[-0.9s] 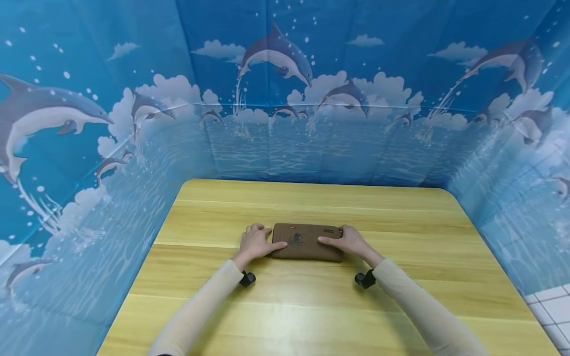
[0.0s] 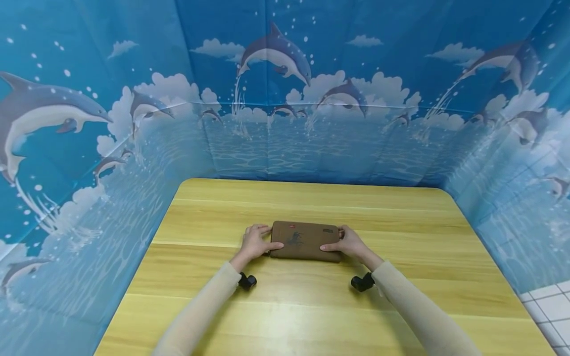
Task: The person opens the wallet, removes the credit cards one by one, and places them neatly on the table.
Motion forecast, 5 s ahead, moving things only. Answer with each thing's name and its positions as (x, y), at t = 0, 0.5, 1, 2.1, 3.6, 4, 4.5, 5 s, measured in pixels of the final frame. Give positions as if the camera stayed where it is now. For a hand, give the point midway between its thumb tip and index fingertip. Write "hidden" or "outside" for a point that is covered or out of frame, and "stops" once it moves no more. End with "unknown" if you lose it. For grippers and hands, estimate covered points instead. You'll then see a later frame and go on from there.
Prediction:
left hand: (286, 236) (284, 234) (283, 231) (283, 240) (277, 248) stops

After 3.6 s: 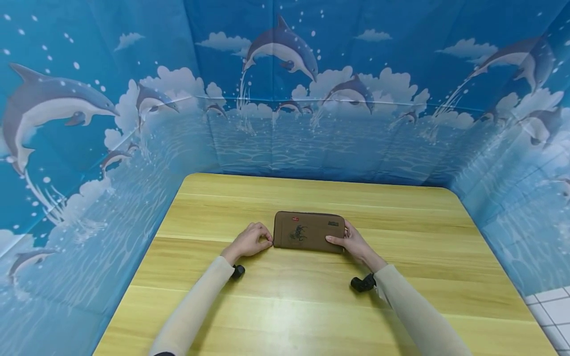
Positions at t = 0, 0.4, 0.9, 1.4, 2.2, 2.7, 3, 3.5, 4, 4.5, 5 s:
left hand: (280, 244) (281, 242) (282, 240) (280, 240) (277, 236) (277, 233) (277, 231) (277, 226) (277, 216) (279, 208) (283, 205)

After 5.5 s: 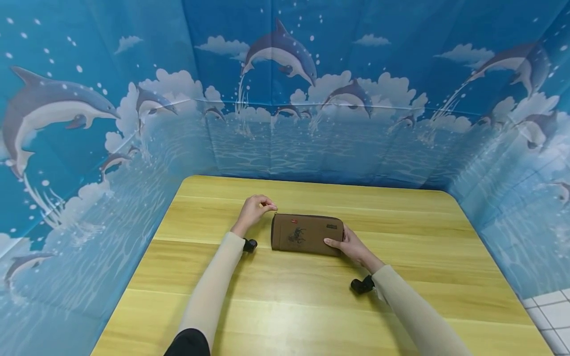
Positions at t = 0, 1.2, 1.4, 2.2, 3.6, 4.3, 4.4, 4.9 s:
left hand: (284, 207) (289, 207) (291, 207) (300, 208) (318, 210) stops

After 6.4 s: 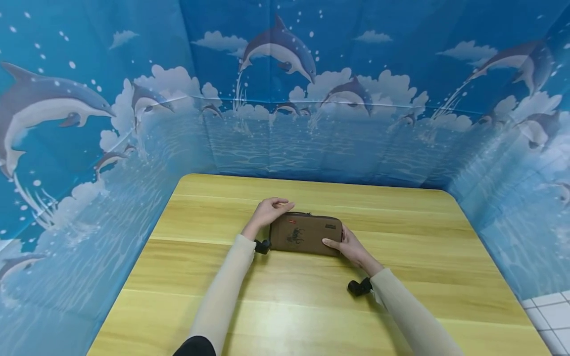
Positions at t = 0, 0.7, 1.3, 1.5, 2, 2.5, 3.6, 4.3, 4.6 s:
left hand: (300, 204) (292, 228) stops
right hand: (336, 230) (335, 230) (336, 230) (336, 231) (335, 219) (320, 216) (320, 211) stops

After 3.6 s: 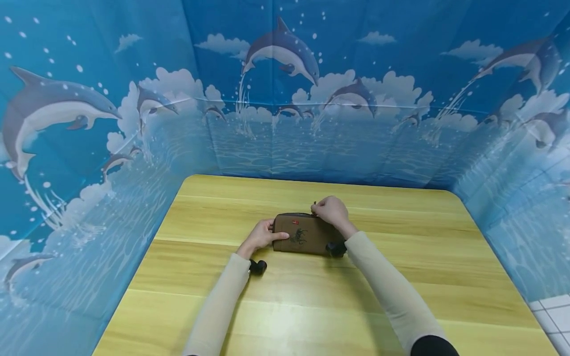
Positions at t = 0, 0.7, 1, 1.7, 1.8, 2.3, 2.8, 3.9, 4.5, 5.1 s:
right hand: (324, 212) (325, 210) (327, 210) (338, 211) (339, 211) (346, 210) (351, 212) (356, 226) (356, 234) (356, 239)

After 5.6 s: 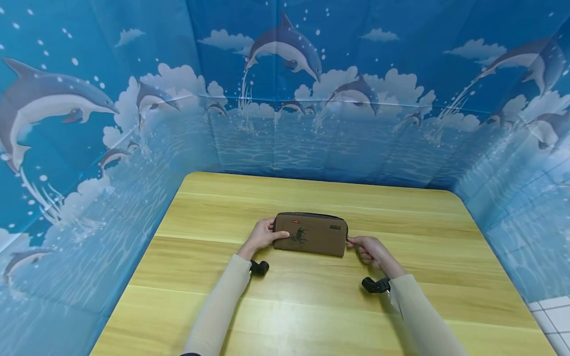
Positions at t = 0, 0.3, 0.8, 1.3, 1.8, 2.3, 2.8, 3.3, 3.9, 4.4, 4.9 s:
right hand: (356, 243) (357, 246) (358, 251) (357, 254) (359, 257) (361, 257) (362, 257) (360, 256) (360, 254) (358, 234) (354, 223)

